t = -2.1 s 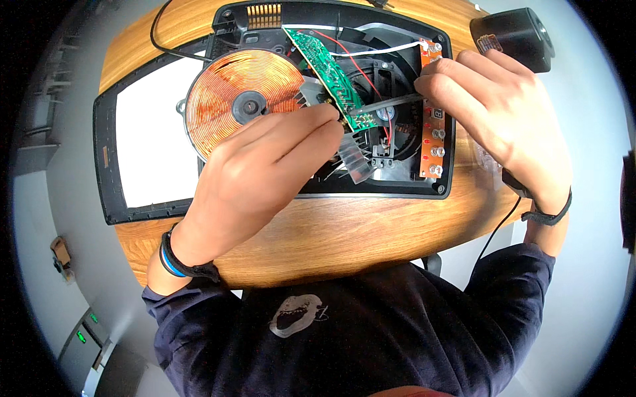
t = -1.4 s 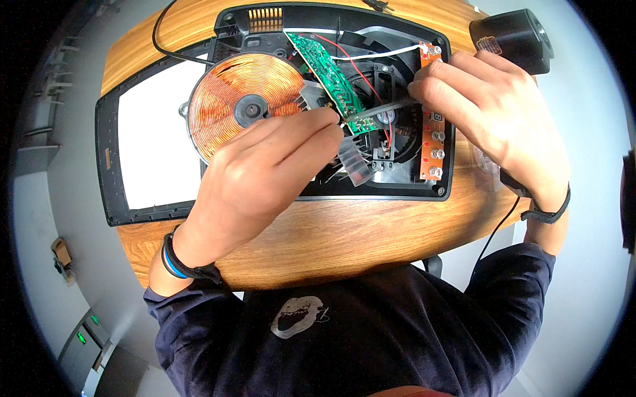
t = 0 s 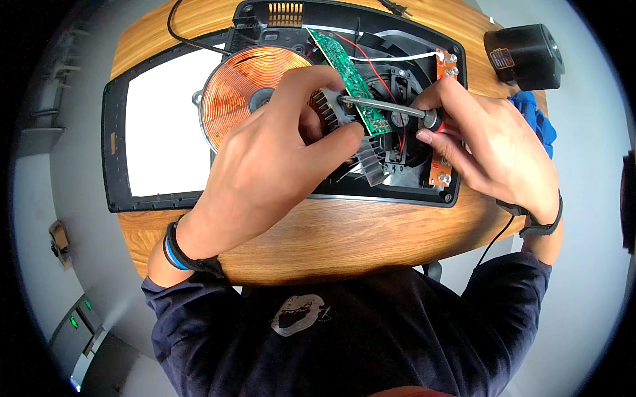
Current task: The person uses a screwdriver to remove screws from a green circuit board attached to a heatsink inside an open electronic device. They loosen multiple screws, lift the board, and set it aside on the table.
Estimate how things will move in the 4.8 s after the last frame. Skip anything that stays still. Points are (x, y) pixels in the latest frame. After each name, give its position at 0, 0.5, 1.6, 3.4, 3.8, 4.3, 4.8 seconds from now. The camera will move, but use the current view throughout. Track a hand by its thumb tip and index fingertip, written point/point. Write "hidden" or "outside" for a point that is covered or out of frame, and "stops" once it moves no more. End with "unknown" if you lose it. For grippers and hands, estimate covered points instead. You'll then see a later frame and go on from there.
screwdriver with stars-and-stripes handle: (431, 119) (434, 127) (445, 125) (427, 117) (447, 105) (432, 112) (446, 105)
small brass-colored screw: (343, 98) (345, 118) (355, 122) (346, 124) (371, 108) (360, 128) (362, 129)
left hand: (325, 143)/(338, 124) (325, 151)/(351, 127) (329, 152)/(353, 127) (328, 150)/(351, 130) (338, 143)/(349, 122) (325, 151)/(338, 135) (322, 157)/(341, 138)
right hand: (428, 137)/(430, 109) (433, 144)/(432, 118) (456, 143)/(459, 121) (459, 129)/(447, 103) (479, 119)/(466, 94) (464, 123)/(457, 104) (460, 123)/(456, 101)

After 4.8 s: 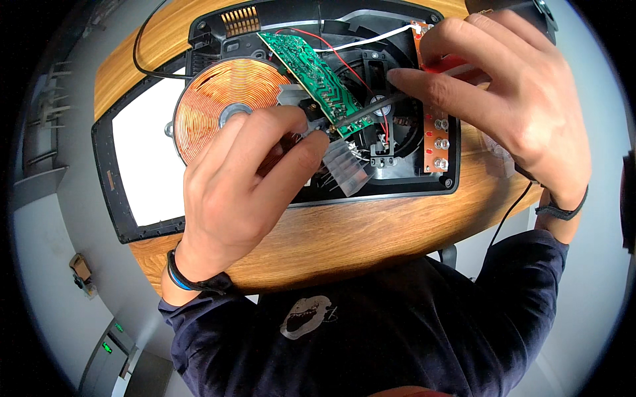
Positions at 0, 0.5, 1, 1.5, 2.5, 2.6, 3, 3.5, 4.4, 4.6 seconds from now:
screwdriver with stars-and-stripes handle: (422, 84) (420, 76) (426, 69) (422, 65) (426, 74) (418, 71) (424, 67) (430, 69) (431, 66) (433, 61)
green circuit board with heatsink: (325, 90) (322, 90) (325, 86) (322, 86) (323, 87) (318, 88) (319, 85) (316, 84) (309, 83) (308, 81)
left hand: (298, 166)/(312, 143) (295, 157)/(310, 138) (299, 154)/(312, 134) (297, 159)/(313, 142) (295, 152)/(307, 140) (295, 151)/(307, 138) (299, 155)/(305, 129) (309, 156)/(325, 111) (312, 153)/(331, 109) (310, 143)/(313, 127)
right hand: (443, 101)/(432, 78) (450, 96)/(444, 63) (466, 92)/(463, 50) (514, 87)/(507, 41) (508, 69)/(496, 19) (508, 68)/(494, 17) (510, 59)/(491, 7) (514, 69)/(499, 1) (506, 57)/outside (509, 27)/outside

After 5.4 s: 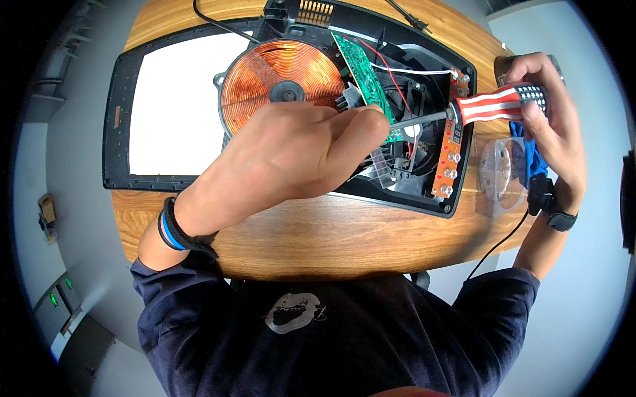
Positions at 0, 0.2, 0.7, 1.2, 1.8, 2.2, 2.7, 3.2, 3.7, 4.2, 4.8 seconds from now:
left hand: (344, 146)/(380, 117) (344, 145)/(380, 118) (345, 145)/(376, 118) (349, 141)/(371, 119) (350, 142)/(374, 117) (345, 142)/(369, 118) (347, 138)/(369, 120) (345, 138)/(367, 121) (347, 137)/(369, 118) stops
right hand: (511, 112)/(514, 78) (511, 132)/(516, 81) (524, 107)/(520, 70) (515, 91)/(509, 61) (510, 104)/(513, 57) (523, 91)/(510, 55) (515, 100)/(510, 71) (510, 96)/(516, 50) (515, 91)/(511, 55) (516, 98)/(516, 65) (536, 114)/(519, 59)

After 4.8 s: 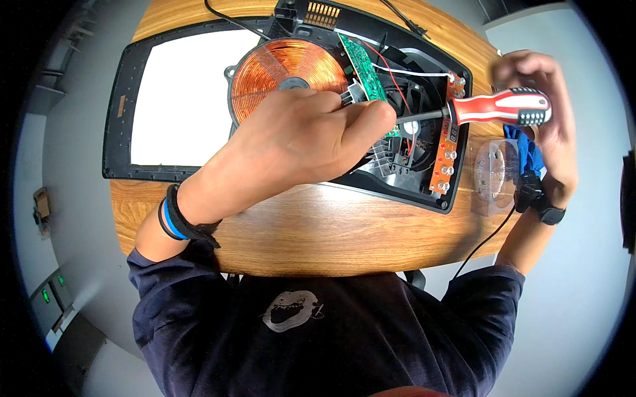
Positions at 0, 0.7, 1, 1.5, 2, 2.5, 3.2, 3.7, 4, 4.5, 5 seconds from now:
screwdriver with stars-and-stripes handle: (459, 111) (476, 118) (508, 122) (475, 127) (461, 129) (467, 129) stops
green circuit board with heatsink: (372, 85) (373, 88) (374, 95) (368, 102) (372, 97) (384, 104) (375, 107) (373, 108) (374, 103) (370, 103) (384, 105)
left hand: (350, 131)/(376, 113) (345, 137)/(385, 111) (330, 141)/(367, 125) (309, 143)/(351, 123) (327, 133)/(368, 126) (335, 132)/(365, 127) (330, 161)/(348, 137) (331, 160)/(352, 134) (334, 143)/(363, 121) (319, 128)/(369, 101) (338, 106)/(376, 95)
right hand: (526, 111)/(512, 62) (509, 134)/(511, 118) (513, 146)/(523, 143) (476, 158)/(482, 146) (459, 170)/(462, 138) (458, 153)/(461, 115) (389, 178)/(366, 97) (391, 171)/(371, 95) (393, 162)/(370, 87) (399, 157)/(388, 111) (493, 172)/(501, 165)

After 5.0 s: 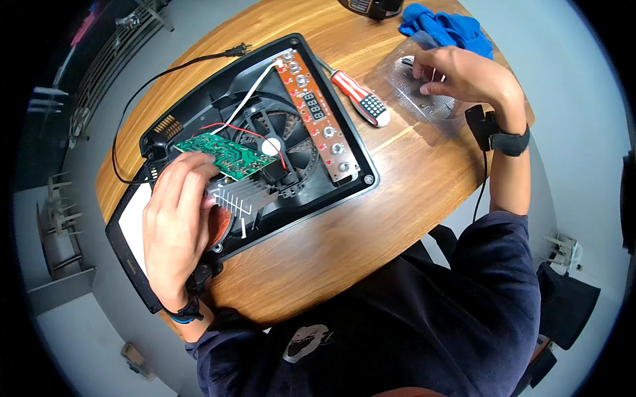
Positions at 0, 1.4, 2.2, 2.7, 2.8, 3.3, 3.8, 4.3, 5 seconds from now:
green circuit board with heatsink: (229, 164) (254, 117) (252, 130) (236, 172) (234, 174) (237, 177) (243, 181) (237, 185) (233, 185)
small brass-colored screw: hidden hidden hidden (245, 191) (241, 199) (239, 206) (241, 216) (236, 221) (232, 225)
left hand: (203, 197)/(209, 172) (225, 132)/(226, 90) (234, 147)/(235, 115) (216, 203)/(210, 196) (217, 206)/(210, 201) (217, 209)/(209, 207) (216, 218)/(216, 213) (212, 221)/(211, 218) (209, 220)/(206, 218)
right hand: (424, 86)/(425, 72) (423, 83)/(418, 75) (418, 79)/(415, 72) (430, 86)/(425, 81) (432, 87)/(427, 81) (435, 90)/(432, 84) (429, 90)/(434, 82) (432, 98)/(425, 89) (427, 102)/(427, 94)

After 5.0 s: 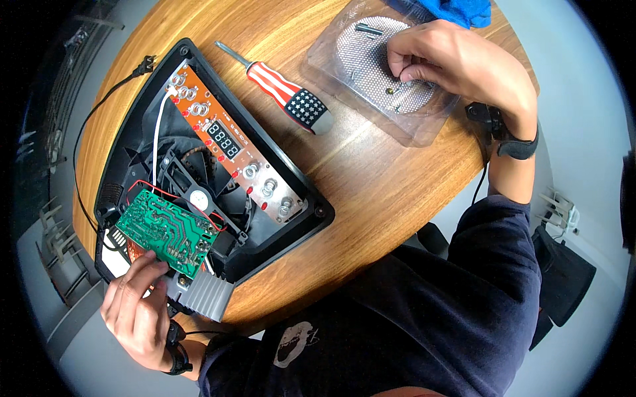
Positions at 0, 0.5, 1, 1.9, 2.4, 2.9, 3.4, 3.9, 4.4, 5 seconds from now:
green circuit board with heatsink: (172, 238) (171, 240) (169, 242) (167, 243) (169, 242) (168, 241) (170, 239) (176, 242) (167, 257) (169, 300)
small brass-colored screw: (183, 283) (183, 287) (180, 288) (179, 289) (181, 287) (181, 287) (182, 284) (201, 277) (194, 278) (175, 308)
small dark screw: hidden hidden hidden (421, 52) (433, 57) (403, 57) (404, 48) hidden hidden (164, 286)
left hand: (161, 281)/(155, 290) (160, 286)/(154, 294) (160, 288)/(153, 294) (160, 289)/(153, 292) (160, 284)/(152, 293) (159, 284)/(151, 291) (161, 283)/(152, 290) (179, 292)/(163, 291) (168, 294)/(153, 285) (168, 295)/(148, 283)
right hand: (407, 77)/(406, 65) (388, 92)/(374, 85) (401, 93)/(393, 84) (426, 62)/(424, 47) (438, 68)/(439, 48) (415, 56)/(407, 44) (414, 48)/(406, 37) (431, 35)/(432, 26) (315, 125)/(297, 114) (181, 280)/(166, 289)

